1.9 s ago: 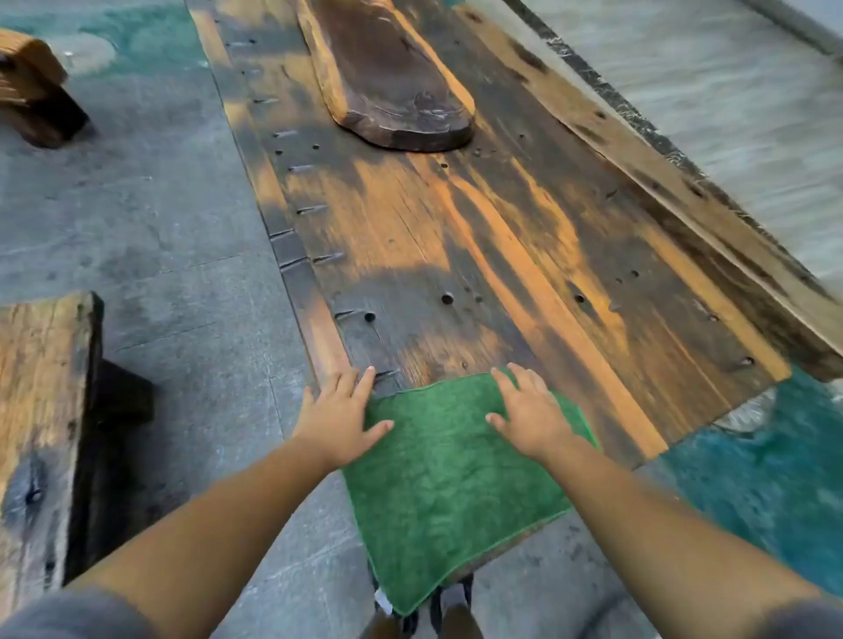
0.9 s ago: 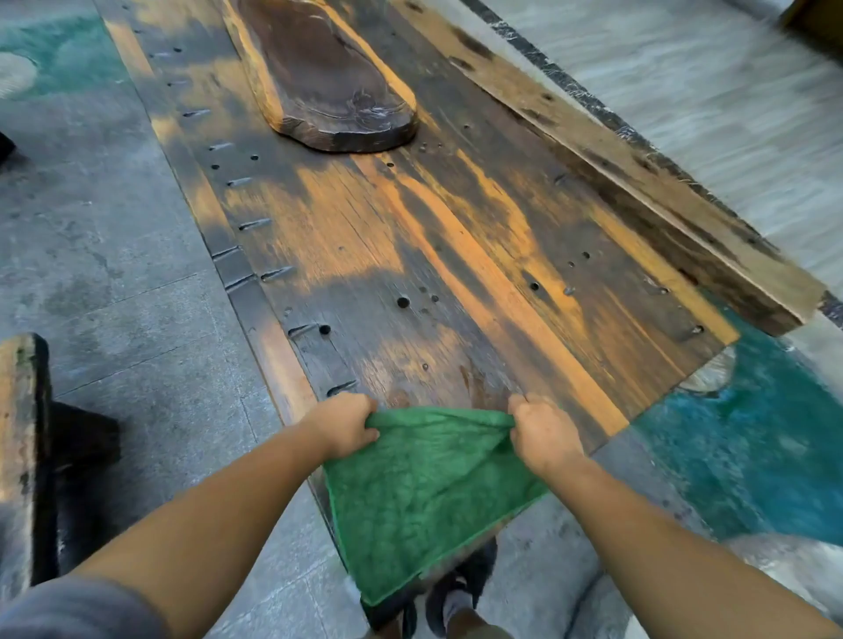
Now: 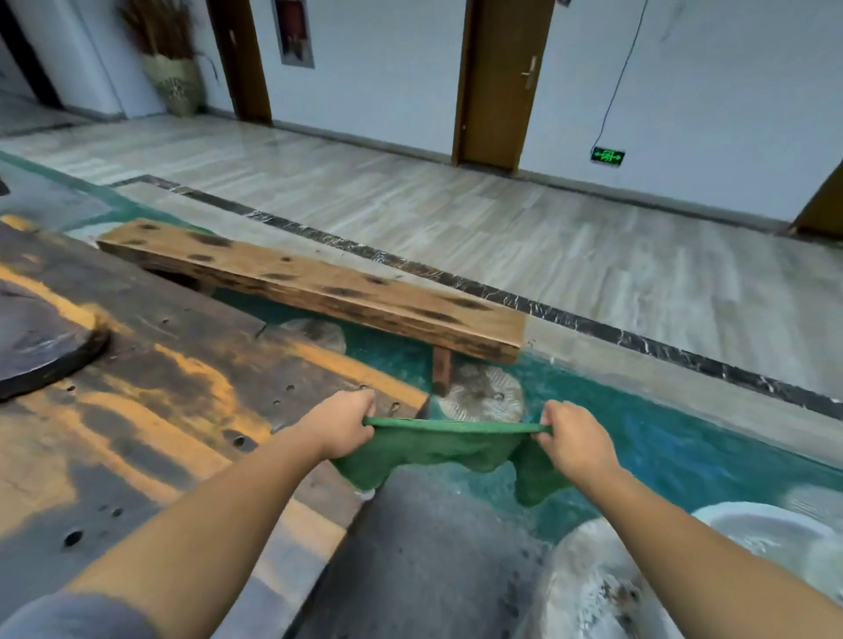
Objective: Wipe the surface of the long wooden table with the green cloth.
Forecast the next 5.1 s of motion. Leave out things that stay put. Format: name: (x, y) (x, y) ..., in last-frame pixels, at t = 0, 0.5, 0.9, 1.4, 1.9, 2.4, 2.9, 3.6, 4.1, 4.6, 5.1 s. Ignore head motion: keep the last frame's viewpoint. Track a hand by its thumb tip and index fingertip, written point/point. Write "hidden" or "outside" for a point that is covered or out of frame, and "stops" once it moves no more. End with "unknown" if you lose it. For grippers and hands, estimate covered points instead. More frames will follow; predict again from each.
green cloth: (448, 445) (525, 358) (558, 277) (573, 251) (543, 247) (524, 275) (509, 322) (506, 322) (489, 322) (456, 317) (426, 312)
left hand: (366, 427)/(364, 417) (463, 329)/(465, 318) (502, 272)/(501, 265) (531, 247)/(528, 242) (511, 255)/(507, 250) (516, 292)/(513, 289) (484, 337)/(483, 336) (502, 327)/(494, 321) (487, 328)/(480, 319) (454, 324)/(449, 314) (423, 321)/(418, 311)
right hand: (538, 433)/(547, 427) (602, 344)/(610, 338) (614, 294)/(615, 288) (611, 257)/(614, 252) (566, 238)/(568, 234) (540, 267)/(542, 263) (503, 307)/(504, 307) (508, 320)/(497, 317) (489, 324)/(475, 316) (454, 320)/(444, 310) (423, 317)/(414, 306)

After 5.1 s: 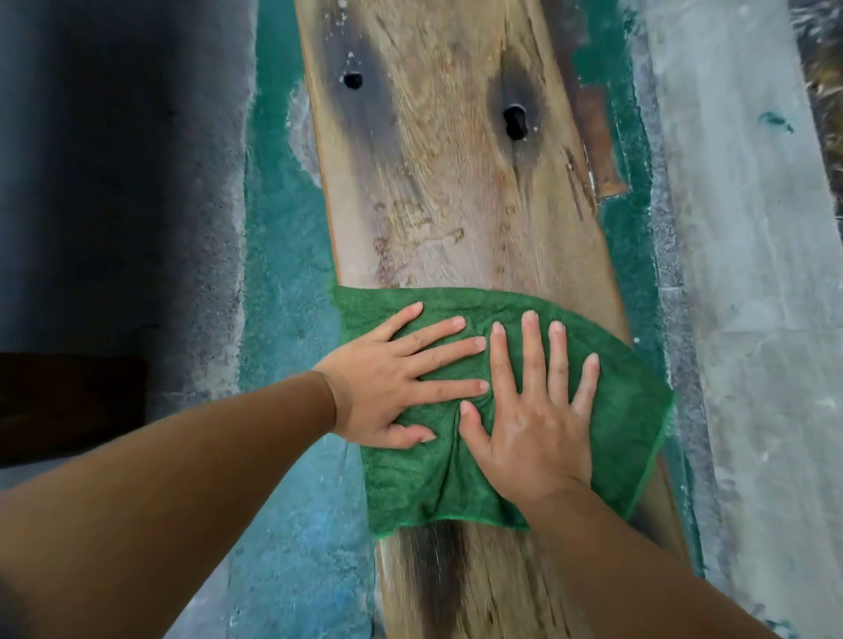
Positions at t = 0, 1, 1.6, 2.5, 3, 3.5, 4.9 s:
green cloth: (490, 406) (429, 173) (401, 77) outside outside outside outside
left hand: (437, 422)/(481, 368) (384, 184)/(427, 140) (359, 91)/(400, 47) outside outside outside outside
right hand: (472, 402)/(506, 333) (417, 168)/(453, 110) (386, 69)/(424, 19) outside outside outside outside

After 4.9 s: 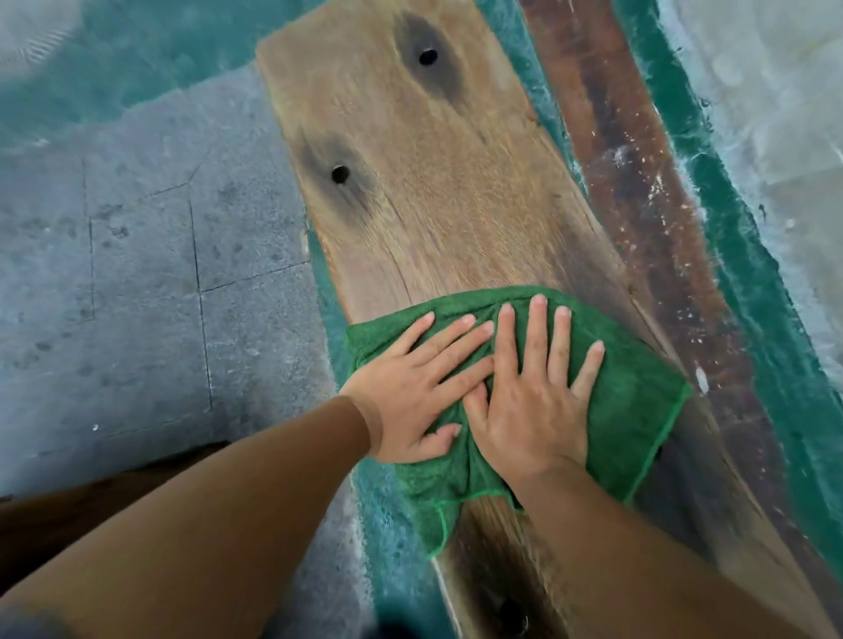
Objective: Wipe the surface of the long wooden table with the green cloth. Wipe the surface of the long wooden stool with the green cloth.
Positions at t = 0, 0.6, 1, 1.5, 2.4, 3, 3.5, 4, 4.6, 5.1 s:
green cloth: (507, 398) (426, 193) (396, 112) (375, 54) (350, 64) (63, 77) outside hidden hidden hidden
left hand: (455, 422)/(487, 351) (403, 205)/(429, 146) (386, 109)/(408, 62) (372, 56)/(389, 14) (314, 25)/(308, 29) (63, 90)/(47, 92) outside unknown
right hand: (476, 379)/(514, 316) (423, 166)/(451, 112) (404, 73)/(428, 26) (390, 25)/outside outside (68, 70)/(91, 74) outside unknown

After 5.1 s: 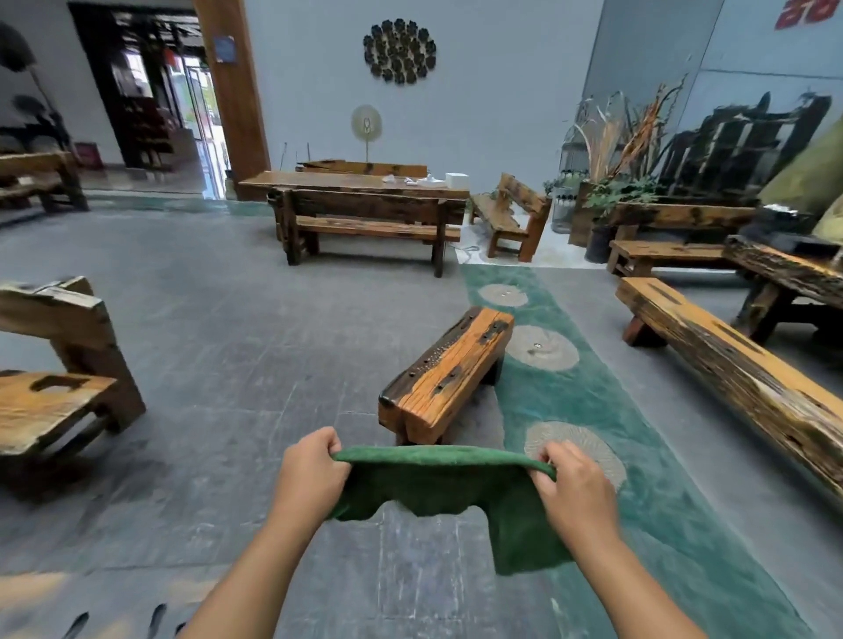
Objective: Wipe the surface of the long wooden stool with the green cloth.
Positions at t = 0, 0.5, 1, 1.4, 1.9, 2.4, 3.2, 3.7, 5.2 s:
green cloth: (448, 485) (435, 353) (417, 324) (413, 312) (417, 333) (414, 353) (424, 383) (425, 382) (457, 351)
left hand: (329, 466)/(325, 462) (362, 349)/(360, 339) (367, 315)/(363, 307) (379, 309)/(375, 302) (384, 322)/(385, 318) (386, 346)/(386, 339) (410, 361)/(406, 360) (423, 377)/(426, 373) (456, 349)/(461, 343)
right hand: (530, 476)/(541, 476) (489, 351)/(504, 345) (464, 317)/(469, 312) (454, 323)/(451, 321) (453, 344)/(450, 342) (445, 367)/(440, 364) (462, 387)/(463, 385) (426, 382)/(439, 379) (460, 350)/(469, 345)

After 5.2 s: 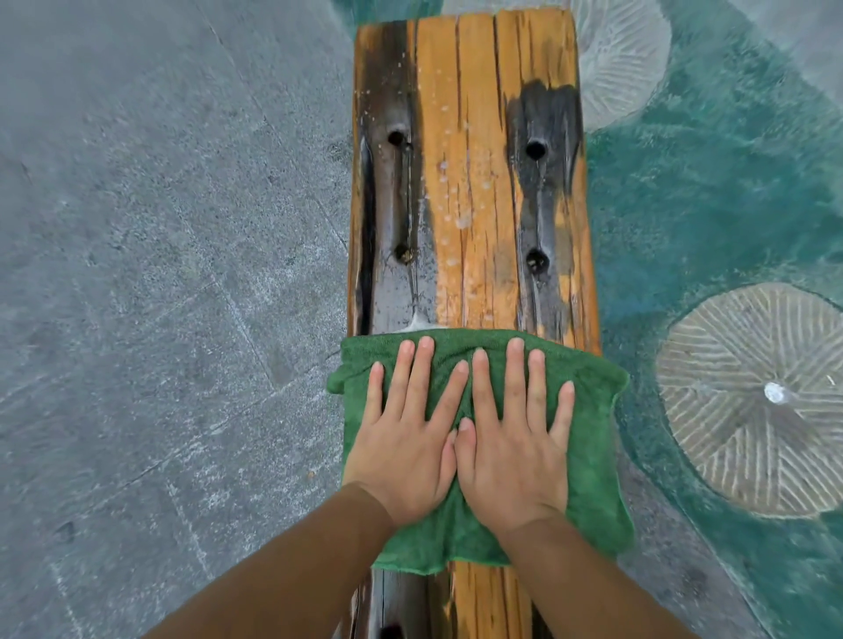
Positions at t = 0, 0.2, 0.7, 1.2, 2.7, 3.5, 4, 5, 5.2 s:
green cloth: (472, 448) (471, 415) (471, 338) (472, 283) (470, 122) (428, 206) (405, 478) hidden hidden
left hand: (453, 427)/(453, 364) (452, 386)/(453, 328) (448, 302)/(448, 249) (446, 244)/(447, 193) (425, 79)/(410, 37) (362, 237)/(332, 199) (325, 550)/(315, 543) unknown
right hand: (472, 419)/(491, 357) (472, 382)/(489, 320) (467, 295)/(485, 238) (464, 232)/(480, 179) (433, 34)/(470, 11) (347, 194)/(343, 186) (317, 519)/(316, 504) unknown

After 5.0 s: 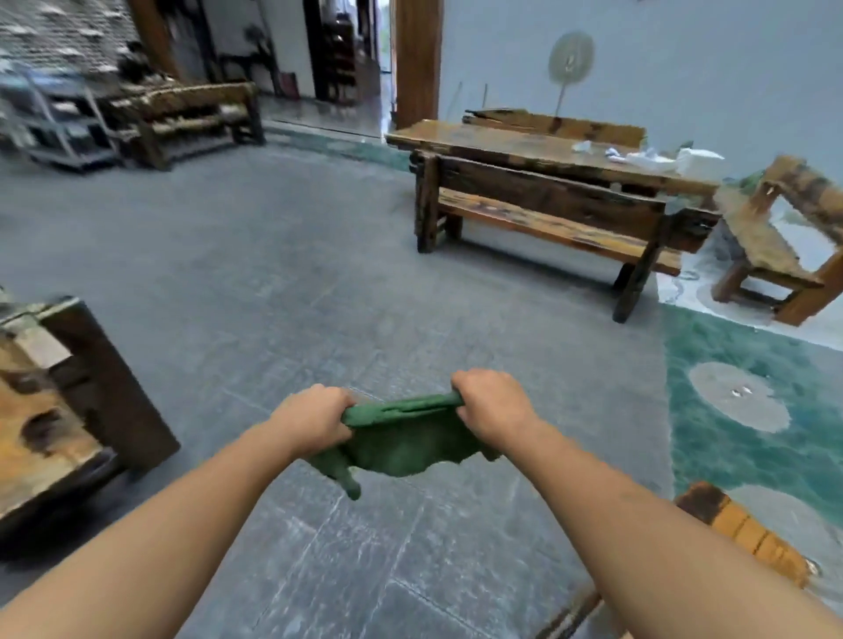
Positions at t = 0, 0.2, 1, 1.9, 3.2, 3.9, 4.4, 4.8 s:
green cloth: (406, 435) (303, 426) (2, 438) outside outside outside outside outside
left hand: (344, 427)/(342, 429) (236, 437)/(223, 437) outside outside outside outside outside outside
right hand: (464, 399)/(462, 392) (370, 371)/(371, 366) (69, 366)/(85, 360) outside (28, 422)/(13, 417) (39, 438)/(43, 423) outside outside

